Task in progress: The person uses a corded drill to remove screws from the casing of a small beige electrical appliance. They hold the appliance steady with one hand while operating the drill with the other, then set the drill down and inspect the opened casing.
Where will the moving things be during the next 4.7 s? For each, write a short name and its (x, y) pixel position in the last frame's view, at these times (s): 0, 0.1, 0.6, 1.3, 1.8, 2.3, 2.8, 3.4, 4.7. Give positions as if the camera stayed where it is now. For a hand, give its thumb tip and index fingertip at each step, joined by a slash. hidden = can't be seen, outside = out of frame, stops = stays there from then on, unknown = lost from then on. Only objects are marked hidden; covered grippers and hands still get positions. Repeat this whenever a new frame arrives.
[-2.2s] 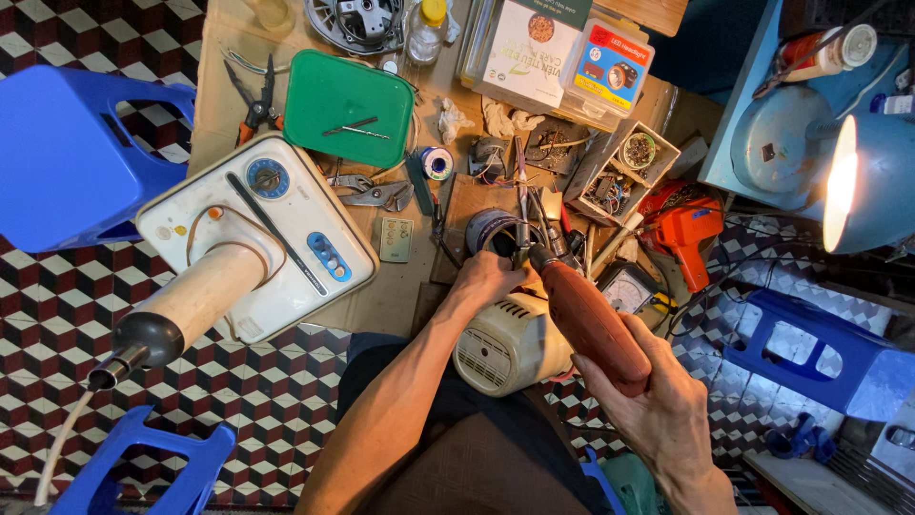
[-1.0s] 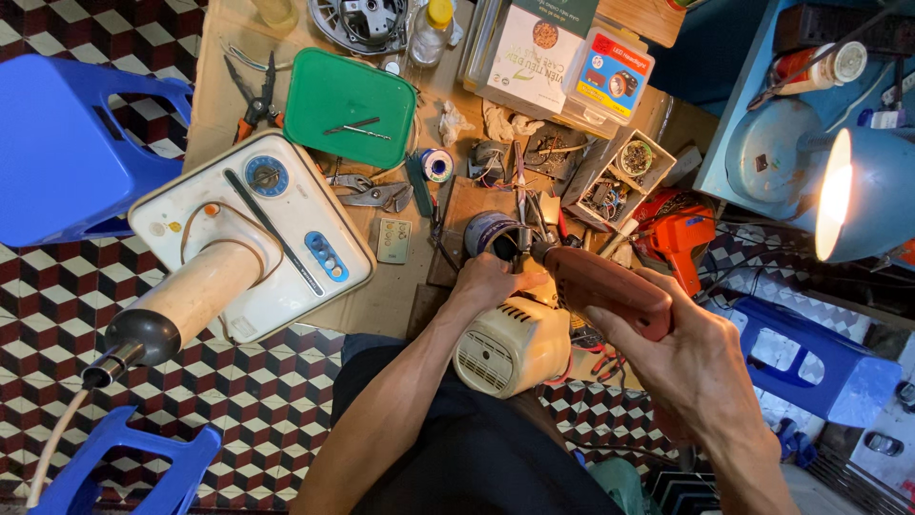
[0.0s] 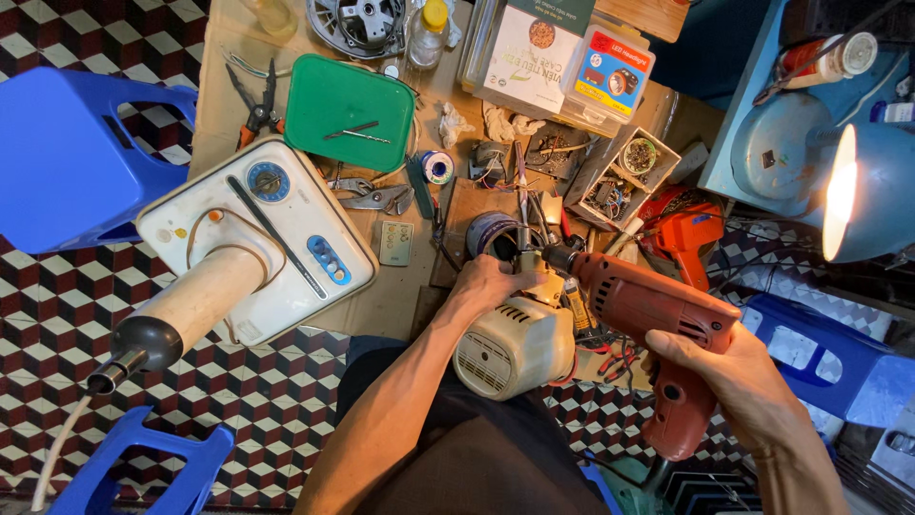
red corded drill: (655, 310) (656, 309) (638, 305) (630, 298) (642, 297) (651, 297) (656, 298) (596, 319) (593, 333)
right hand: (657, 341)/(659, 322) (657, 343)/(660, 316) (635, 366)/(646, 321) (627, 351)/(649, 299) (633, 344)/(651, 311) (649, 338)/(650, 319) (659, 334)/(654, 322) (587, 367)/(636, 305) (578, 384)/(628, 334)

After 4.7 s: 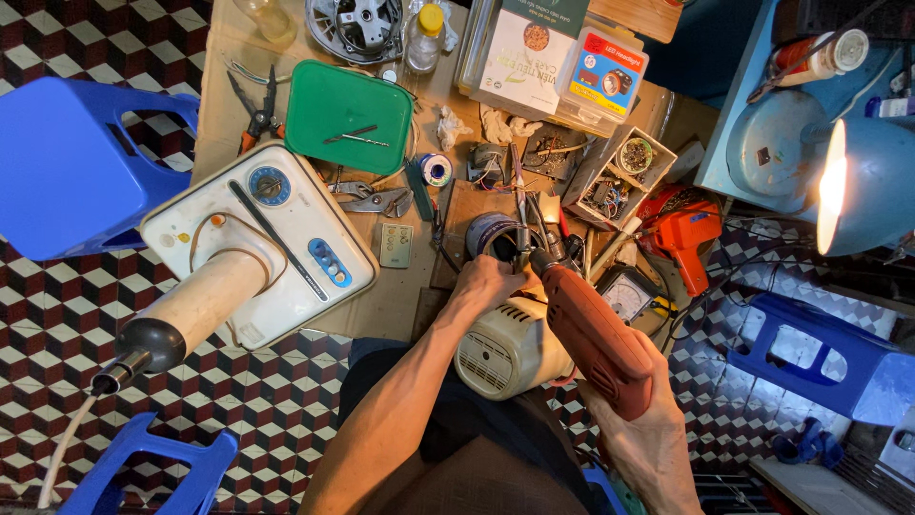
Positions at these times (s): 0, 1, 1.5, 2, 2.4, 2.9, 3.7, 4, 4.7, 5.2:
red corded drill: (595, 333) (595, 333) (586, 333) (610, 302) (629, 293) (644, 302) (639, 318) (615, 322) (661, 328) (721, 364)
left hand: (534, 281)/(517, 287) (535, 280)/(505, 292) (531, 277)/(507, 292) (543, 284)/(505, 292) (541, 284)/(508, 295) (539, 284)/(517, 287) (538, 281)/(515, 287) (536, 282)/(504, 295) (535, 276)/(494, 290) (536, 265)/(512, 274)
right hand: (580, 384)/(629, 334) (587, 386)/(635, 319) (575, 391)/(619, 316) (598, 348)/(630, 305) (622, 332)/(637, 299) (643, 337)/(654, 310) (634, 357)/(640, 341) (599, 367)/(631, 335) (659, 379)/(683, 347) (723, 404)/(713, 377)

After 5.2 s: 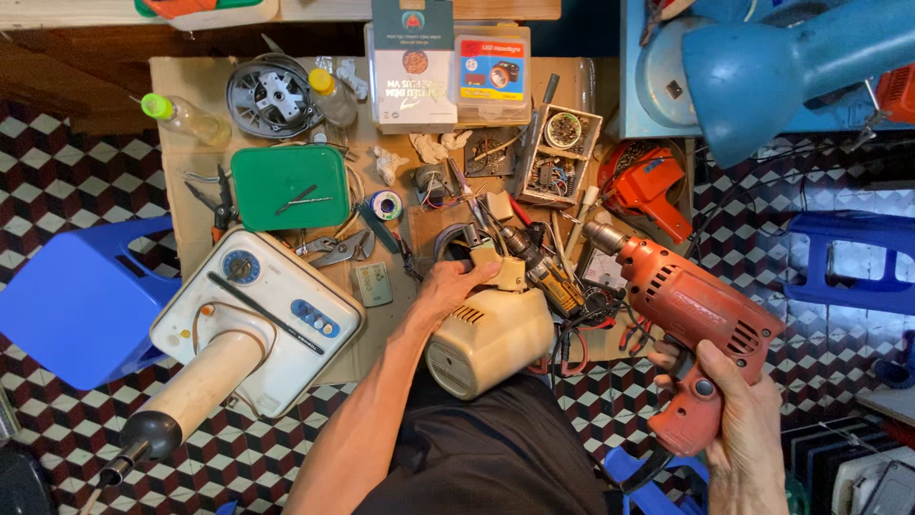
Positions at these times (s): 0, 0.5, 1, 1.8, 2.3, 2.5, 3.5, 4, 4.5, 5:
red corded drill: (696, 306) (705, 327) (719, 338) (708, 322) (689, 309) (673, 301) (649, 299) (646, 299) (587, 299) (543, 344)
beige fan motor housing: (490, 339) (478, 334) (471, 335) (463, 327) (462, 300) (463, 290) (453, 276) (450, 267) (431, 272) (431, 272)
left hand: (495, 266)/(485, 282) (502, 269)/(497, 280) (515, 287)/(503, 283) (498, 284)/(491, 284) (499, 262)/(475, 276) (499, 259)/(473, 266) (462, 261)/(440, 241) (442, 276)/(416, 250) (509, 261)/(537, 246) (477, 300)/(506, 297)
right hand: (706, 346)/(699, 322) (719, 366)/(696, 343) (733, 379)/(711, 351) (725, 361)/(700, 335) (706, 345)/(682, 322) (686, 338)/(663, 316) (667, 339)/(648, 312) (661, 344)/(648, 317) (592, 350)/(583, 307) (595, 405)/(540, 340)

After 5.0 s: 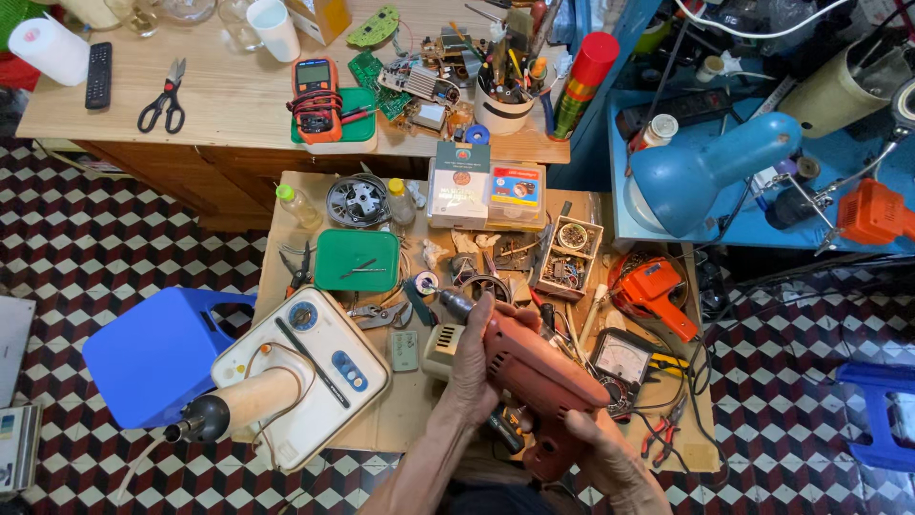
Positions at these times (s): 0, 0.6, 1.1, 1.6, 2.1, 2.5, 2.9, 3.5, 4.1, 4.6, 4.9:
red corded drill: (540, 370) (632, 374) (649, 378) (661, 377) (658, 371) (674, 370) (642, 345) (649, 355) (608, 327) (552, 282) (556, 281)
beige fan motor housing: (448, 353) (448, 353) (448, 353) (448, 353) (448, 353) (448, 353) (453, 364) (431, 377) (380, 432) (372, 386) (379, 381)
left hand: (483, 300)/(507, 313) (614, 313)/(604, 292) (601, 302)/(604, 303) (625, 298)/(609, 302) (604, 289)/(602, 298) (422, 372)/(424, 377) (444, 353)/(427, 364) (417, 385)/(419, 366) (329, 435)/(361, 405) (344, 384)/(374, 358) (333, 382)/(381, 370)
right hand: (577, 413)/(542, 379) (707, 396)/(620, 363) (722, 403)/(646, 372) (728, 399)/(659, 369) (702, 398)/(647, 367) (706, 400)/(677, 367) (673, 362)/(634, 347) (683, 382)/(643, 364) (638, 341)/(600, 331) (559, 279)/(550, 281) (566, 282)/(561, 285)

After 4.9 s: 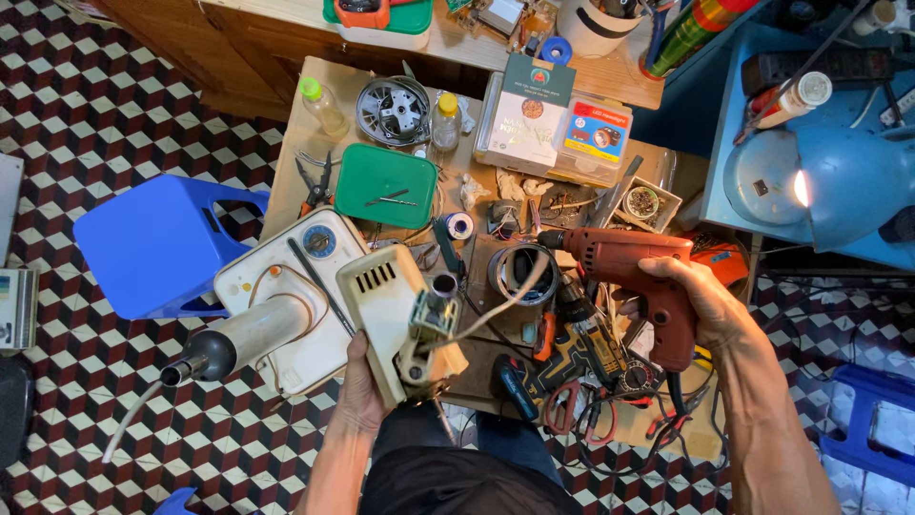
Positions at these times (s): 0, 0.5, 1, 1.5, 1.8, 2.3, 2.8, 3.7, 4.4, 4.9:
red corded drill: (629, 257) (637, 296) (675, 376) (634, 355) (632, 358) (628, 349) (625, 351) (615, 354) stops
beige fan motor housing: (397, 322) (424, 310) (466, 291) (467, 296) stops
left hand: (358, 329)/(407, 317) (417, 312)/(417, 294) (489, 306)/(439, 260) (494, 319)/(435, 264) (494, 319)/(435, 265) (495, 324)/(431, 265) (496, 320)/(431, 266) (495, 319)/(432, 269) stops
right hand: (647, 265)/(629, 261) (650, 311)/(636, 301) (679, 417)/(685, 378) (635, 388)/(654, 351) (635, 391)/(651, 354) (624, 381)/(648, 343) (620, 381)/(640, 346) (614, 391)/(639, 354) (615, 391)/(632, 360) (619, 392)/(629, 365)

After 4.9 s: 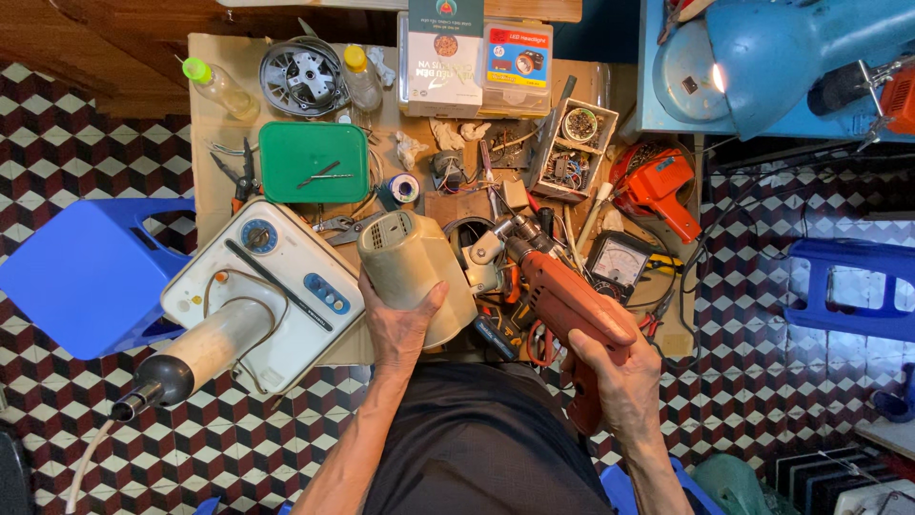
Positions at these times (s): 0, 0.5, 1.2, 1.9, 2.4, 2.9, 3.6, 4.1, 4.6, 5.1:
red corded drill: (575, 302) (577, 304) (562, 307) (542, 310) (538, 314) (551, 304) (551, 279) (536, 260) (601, 261) (598, 280)
beige fan motor housing: (416, 275) (419, 276) (419, 277) (422, 277) (423, 278) (423, 279) (427, 279) (433, 279) (423, 281) (400, 291)
left hand: (445, 289)/(375, 255) (446, 289)/(378, 257) (452, 292)/(376, 259) (457, 296)/(372, 266) (461, 300)/(372, 264) (463, 307)/(374, 265) (465, 314)/(377, 268) (469, 311)/(378, 268) (454, 304)/(372, 270) (425, 301)/(370, 275)
right hand: (579, 337)/(586, 306) (579, 340)/(591, 306) (558, 344)/(585, 301) (527, 353)/(561, 301) (522, 358)/(555, 298) (539, 345)/(570, 290) (547, 318)/(572, 257) (520, 291)/(551, 232) (610, 285)/(625, 245) (616, 306)/(615, 281)

